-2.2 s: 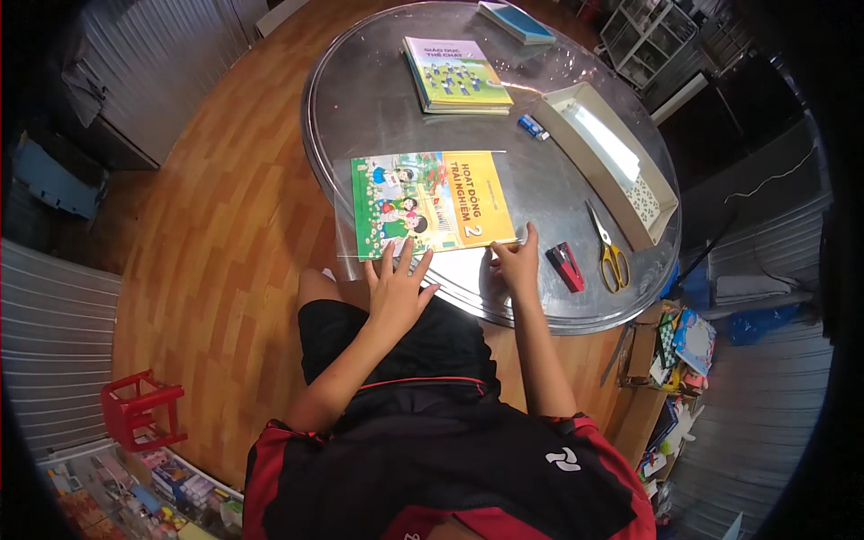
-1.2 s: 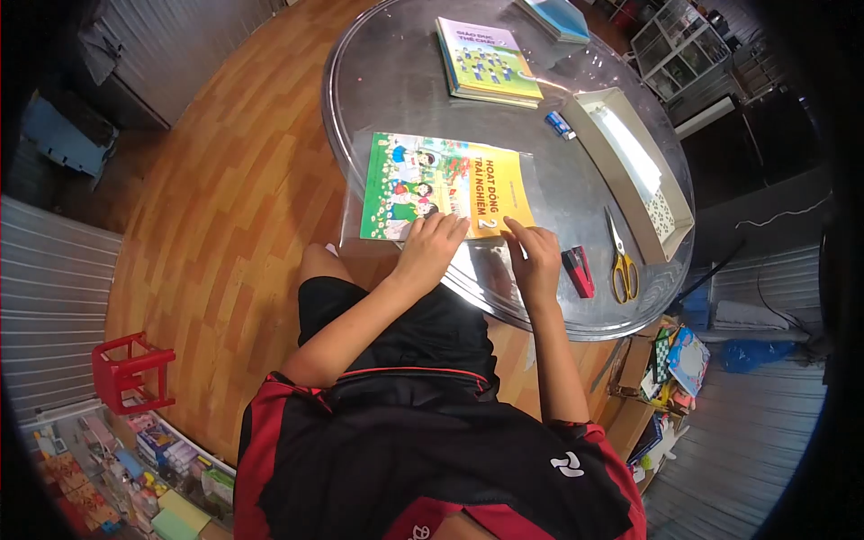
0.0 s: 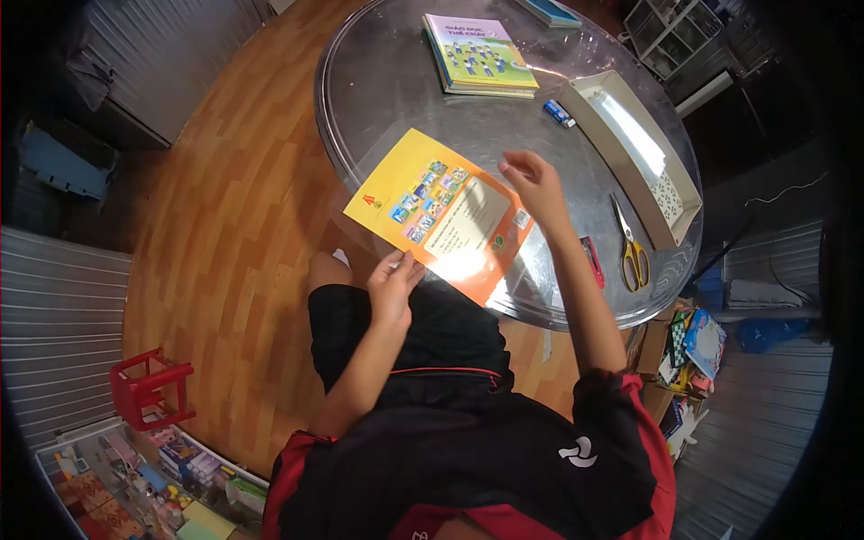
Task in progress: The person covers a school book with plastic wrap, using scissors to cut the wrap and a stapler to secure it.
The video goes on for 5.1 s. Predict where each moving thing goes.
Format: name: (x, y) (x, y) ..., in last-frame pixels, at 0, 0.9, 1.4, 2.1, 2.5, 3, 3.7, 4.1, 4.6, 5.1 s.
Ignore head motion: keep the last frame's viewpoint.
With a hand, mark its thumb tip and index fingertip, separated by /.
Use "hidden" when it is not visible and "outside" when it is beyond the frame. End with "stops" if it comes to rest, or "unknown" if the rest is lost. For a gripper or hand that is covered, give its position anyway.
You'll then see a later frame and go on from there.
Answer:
yellow-orange school book in clear plastic wrap: (443, 216) (467, 214) (473, 213) (475, 212) (475, 213) (478, 215) (482, 211) (481, 212) (479, 219) (476, 219)
left hand: (407, 253)/(410, 250) (454, 278)/(452, 276) (454, 264)/(460, 267) (460, 264)/(466, 261) (461, 269)/(462, 261) (452, 276)/(462, 281) (458, 244)/(470, 263) (461, 246)/(465, 267) (453, 267)/(455, 266) (454, 266)/(456, 265)
right hand: (501, 169)/(501, 160) (500, 281)/(512, 261) (519, 268)/(527, 261) (480, 323)/(483, 313) (503, 274)/(480, 270) (503, 269)/(493, 265) (512, 265)/(493, 256) (506, 270)/(482, 274) (498, 272)/(488, 280) (549, 286)/(534, 285)

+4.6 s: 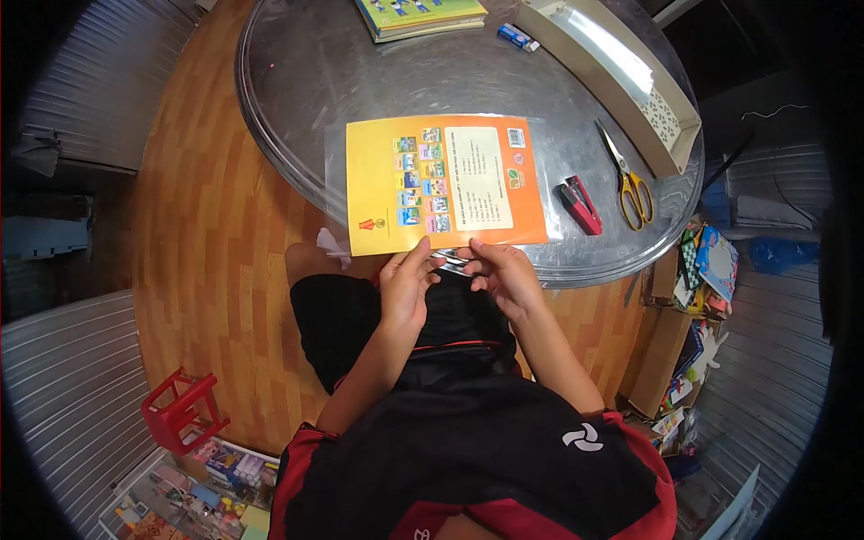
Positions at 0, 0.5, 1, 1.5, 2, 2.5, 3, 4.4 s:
red stapler: (579, 205) (579, 205) (579, 205) (579, 205) (595, 201) (470, 277) (448, 244) (599, 223)
left hand: (424, 242)/(427, 239) (426, 240)/(429, 238) (435, 238)/(441, 237) (435, 237)/(438, 236) (434, 237)/(433, 234) (432, 234)/(437, 235) (430, 237)/(438, 238) (428, 294)/(411, 259)
right hand: (476, 239)/(467, 249) (539, 244)/(522, 242) (474, 241)/(469, 252) (596, 198)/(589, 197) (603, 187)/(609, 178) (466, 248)/(459, 253) (451, 228)/(453, 233) (588, 214)/(611, 205)

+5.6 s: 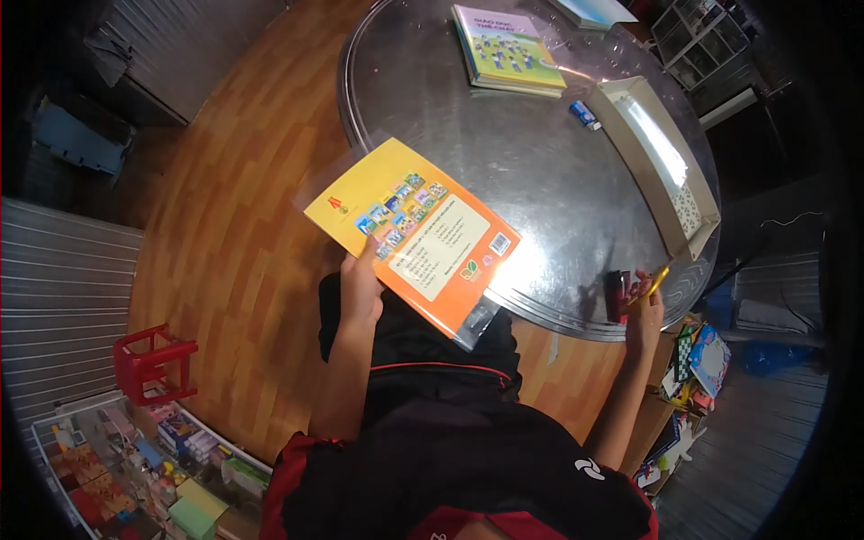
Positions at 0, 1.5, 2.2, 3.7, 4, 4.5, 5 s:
yellow-orange school book in clear plastic wrap: (413, 235) (202, 230) (204, 230) (211, 238) (215, 238) hidden hidden
yellow-handled scissors: (651, 285) (470, 327) (465, 330) (473, 327) (474, 326) (477, 323) (478, 320)
left hand: (379, 239)/(385, 233) (157, 315)/(156, 272) (157, 320)/(160, 277) (163, 325)/(162, 285) (166, 325)/(166, 279) unknown
right hand: (646, 277)/(636, 273) (435, 430)/(451, 320) (432, 440)/(451, 333) (446, 363)/(461, 342) (456, 354)/(463, 348) (457, 353)/(465, 345) (456, 357)/(462, 339)

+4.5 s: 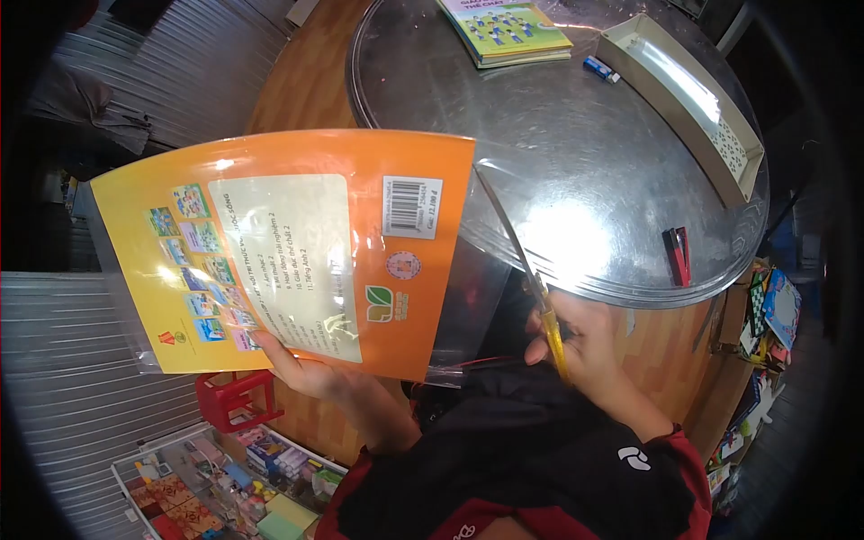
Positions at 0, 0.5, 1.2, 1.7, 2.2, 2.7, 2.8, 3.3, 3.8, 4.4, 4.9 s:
yellow-orange school book in clear plastic wrap: hidden hidden (293, 248) (295, 250) (313, 242) (339, 245) (342, 245) (354, 245) (414, 242) (423, 245) (415, 246)
yellow-handled scissors: (543, 297) (543, 293) (543, 282) (546, 280) (539, 296) (541, 282) (542, 280) (548, 282) (545, 276) (556, 283) (558, 283)
right hand: (527, 329)/(534, 320) (527, 334)/(530, 314) (542, 325)/(532, 317) (527, 323)/(533, 306) (511, 361)/(532, 299) (506, 358)/(528, 285) (508, 356)/(528, 286) (508, 355)/(533, 288) (498, 304)/(518, 267) (513, 291)/(522, 269) (521, 282)/(526, 266)

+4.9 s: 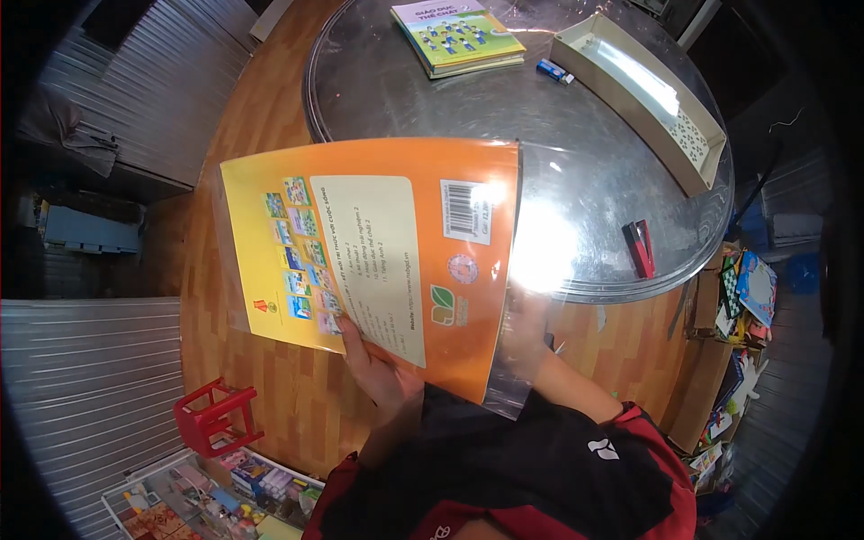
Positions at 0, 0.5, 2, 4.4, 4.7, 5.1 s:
yellow-orange school book in clear plastic wrap: (367, 259) (360, 258) (359, 279) (366, 294) (350, 270) (387, 252)
yellow-handled scissors: (510, 286) (514, 288) (591, 392) (593, 368) (602, 345) (542, 300)
left hand: (336, 324)/(350, 284) (309, 309)/(326, 270) (200, 212)/(218, 165) (255, 196)/(271, 149) (237, 202)/(247, 170) (303, 211)/(317, 190)
right hand: (472, 288)/(477, 272) (481, 296)/(499, 285) (641, 425)/(596, 409) (610, 406)/(598, 389) (605, 386)/(584, 366) (502, 352)/(502, 354)

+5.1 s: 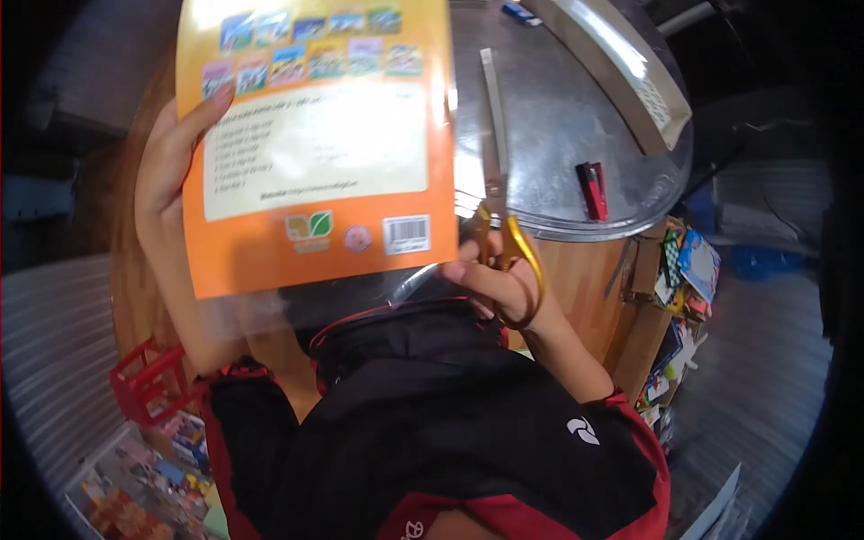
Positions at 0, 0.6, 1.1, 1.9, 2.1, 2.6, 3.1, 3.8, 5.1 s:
yellow-orange school book in clear plastic wrap: (317, 135) (312, 148) (346, 160) (390, 158) (375, 169) (377, 165) (246, 153) (100, 207) (113, 207)
yellow-handled scissors: (499, 209) (692, 111) (694, 116) (513, 68) (505, 83) (527, 99) (502, 145) (419, 207) (434, 219)
left hand: (226, 89)/(246, 73) (251, 137)/(260, 131) (297, 149)/(305, 143) (315, 150)/(291, 86) (279, 196)/(325, 169) (329, 204)/(338, 193) (220, 196)/(233, 183) (95, 329)/(91, 246) (99, 338)/(85, 258)
right hand: (451, 268)/(449, 273) (657, 108)/(658, 119) (673, 121)/(672, 132) (469, 109)/(441, 98) (456, 125)/(445, 99) (468, 144)/(457, 120) (502, 177)/(526, 158) (406, 322)/(387, 202) (389, 302)/(425, 234)

